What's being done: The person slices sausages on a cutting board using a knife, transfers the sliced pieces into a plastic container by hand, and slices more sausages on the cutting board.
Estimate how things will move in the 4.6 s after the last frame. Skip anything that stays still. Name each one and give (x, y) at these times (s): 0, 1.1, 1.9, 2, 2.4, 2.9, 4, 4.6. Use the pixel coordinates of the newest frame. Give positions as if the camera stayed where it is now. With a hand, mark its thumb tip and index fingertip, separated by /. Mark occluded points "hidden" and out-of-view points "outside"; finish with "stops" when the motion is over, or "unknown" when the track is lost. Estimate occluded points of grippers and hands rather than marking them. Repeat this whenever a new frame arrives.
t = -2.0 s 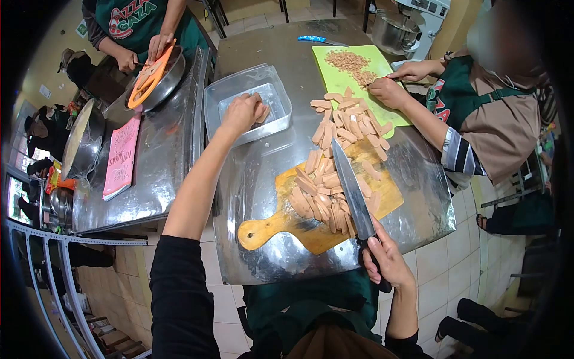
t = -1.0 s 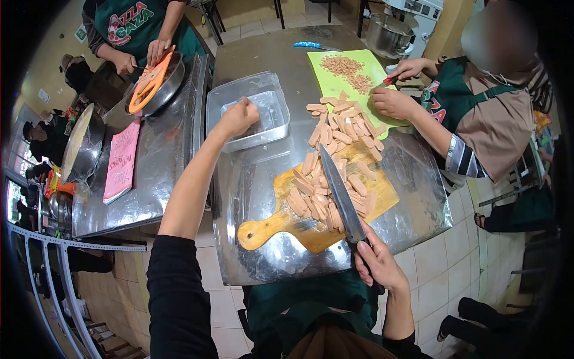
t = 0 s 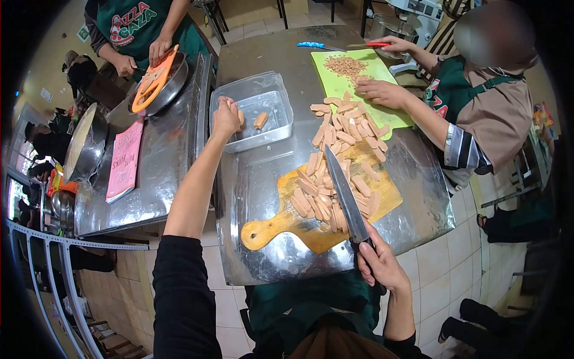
large black-handled knife: (348, 204) (348, 206) (316, 223) (316, 221) (317, 224) (318, 227) (316, 232) (313, 236)
short sausage piece: hidden (272, 119) (286, 205) (296, 215) (298, 218) (300, 218) (298, 222) (297, 222)
short sausage piece: (240, 119) (228, 112) stops
left hand: (235, 101)/(230, 101) (277, 119)/(268, 116) (292, 207)/(282, 198) (301, 217)/(290, 207) (297, 221)/(291, 212) (300, 220)/(291, 209) (299, 222)/(290, 215) (297, 222)/(292, 215)
right hand: (361, 246)/(358, 219) (360, 249)/(359, 220) (336, 267)/(335, 234) (337, 268)/(335, 236) (339, 266)/(337, 234) (339, 279)/(339, 244) (344, 285)/(340, 250) (347, 288)/(338, 252)

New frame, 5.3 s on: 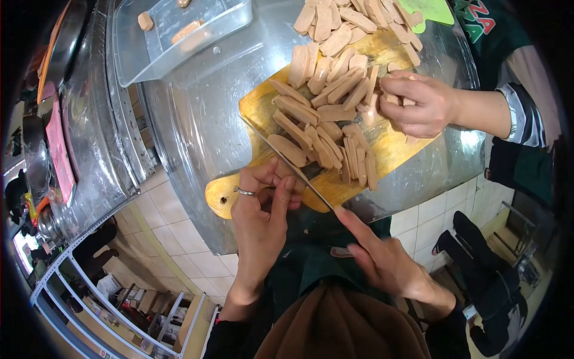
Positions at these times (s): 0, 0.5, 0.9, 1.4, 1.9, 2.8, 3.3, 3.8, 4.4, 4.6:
large black-handled knife: (301, 177) (291, 164) (298, 169) (312, 174) (318, 203) (281, 162) (265, 148) (297, 178) (362, 165) (362, 163)
left hand: (289, 179)/(279, 163) (288, 179)/(279, 165) (288, 176)/(279, 167) (288, 175)/(277, 166) (285, 178)/(278, 164) (284, 174)/(274, 165) (284, 177)/(275, 165) (283, 175)/(273, 161) (290, 162)/(273, 146) (278, 159)/(263, 143)
right hand: (350, 252)/(344, 204) (339, 239)/(333, 192) (345, 241)/(337, 198) (358, 236)/(347, 197) (361, 264)/(354, 223) (337, 238)/(327, 195) (323, 227)/(308, 178) (338, 239)/(330, 199) (392, 232)/(390, 183) (391, 236)/(390, 186)

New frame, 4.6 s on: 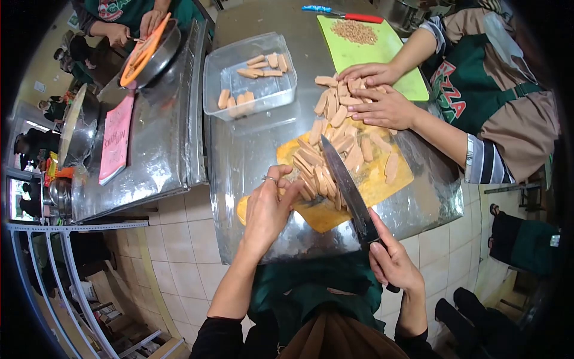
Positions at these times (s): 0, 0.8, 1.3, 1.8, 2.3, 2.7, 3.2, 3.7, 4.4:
large black-handled knife: (350, 193) (343, 197) (313, 202) (315, 206) (315, 203) (313, 208) (306, 201) (299, 185) (305, 196)
short sausage piece: (223, 99) (237, 129) (249, 157) (295, 192) (296, 194) (296, 194) stops
left hand: (297, 184)/(289, 175) (226, 90)/(225, 82) (246, 143)/(244, 135) (292, 197)/(282, 187) (294, 191)/(286, 185) stops
right hand: (372, 248)/(370, 211) (366, 257)/(364, 220) (339, 260)/(338, 221) (340, 260)/(337, 223) (341, 261)/(340, 224) (341, 270)/(338, 232) (332, 257)/(329, 218) (325, 245)/(323, 205) (328, 248)/(321, 209)

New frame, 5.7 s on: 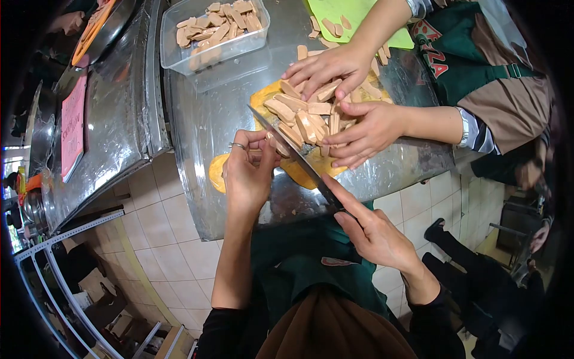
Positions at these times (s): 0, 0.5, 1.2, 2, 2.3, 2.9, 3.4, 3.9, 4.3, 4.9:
large black-handled knife: (300, 160) (293, 156) (277, 136) (291, 146) (315, 171) (313, 154) (331, 127) (304, 141) (306, 134) (298, 153)
left hand: (272, 140)/(266, 137) (271, 139)/(266, 140) (275, 147)/(269, 144) (290, 156)/(272, 136) (288, 154)/(273, 135) (288, 149)/(272, 132) (276, 144)/(264, 128) (190, 38)/(184, 37) (219, 51)/(197, 42) (205, 57)/(202, 48)
right hand: (340, 222)/(329, 174) (336, 226)/(327, 178) (317, 200)/(306, 151) (327, 200)/(315, 156) (350, 227)/(341, 185) (360, 208)/(349, 172) (366, 184)/(370, 155) (354, 190)/(349, 155) (343, 186)/(349, 153) (341, 198)/(338, 164)

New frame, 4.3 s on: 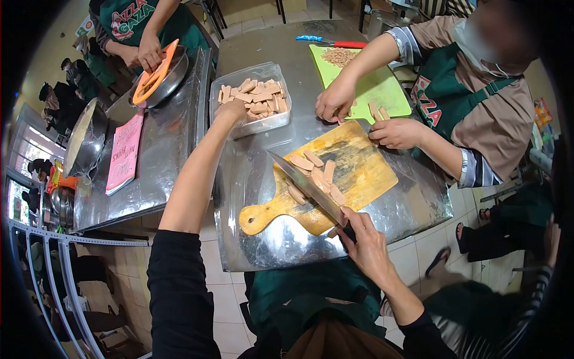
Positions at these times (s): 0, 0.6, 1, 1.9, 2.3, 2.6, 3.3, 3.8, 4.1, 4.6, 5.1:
large black-handled knife: (314, 193) (308, 207) (340, 166) (291, 202) (310, 189) (331, 190) (326, 213) (327, 215) (323, 221) (321, 219) (329, 212)
short sausage piece: hidden hidden hidden (232, 127) (273, 194) (277, 197) (300, 201) stops
pile of sausage slices: (316, 176) (316, 176) (316, 176) (316, 176) (326, 178) (340, 168) stops
left hand: (254, 123)/(237, 113) (243, 126)/(241, 118) (250, 123)/(239, 117) (229, 123)/(227, 121) (275, 192)/(269, 186) (280, 194)/(274, 185) (287, 202)/(283, 196) (297, 201)/(289, 195) stops
right hand: (343, 235)/(345, 208) (341, 245)/(337, 216) (355, 220)/(357, 196) (314, 250)/(311, 211) (327, 240)/(328, 203) (345, 238)/(349, 202) (344, 257)/(344, 230) (345, 265)/(346, 236) (344, 268)/(345, 240) (348, 268)/(346, 237) (351, 262)/(351, 231)

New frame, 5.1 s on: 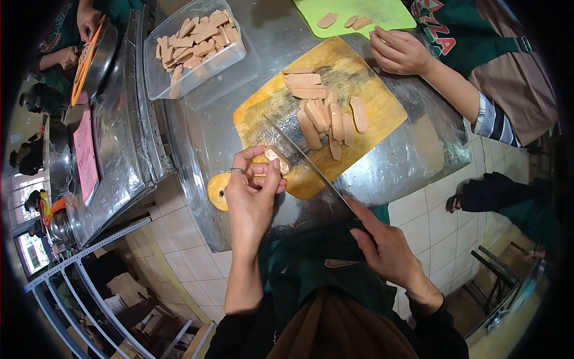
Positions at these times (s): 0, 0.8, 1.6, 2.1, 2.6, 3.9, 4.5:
large black-handled knife: (317, 171) (298, 182) (270, 148) (266, 138) (282, 155) (295, 180) (258, 139)
right hand: (352, 236)/(348, 197) (345, 257)/(332, 213) (322, 223)/(307, 179) (309, 209)/(297, 161) (322, 223)/(313, 178) (343, 245)/(328, 201) (308, 203)/(290, 160)

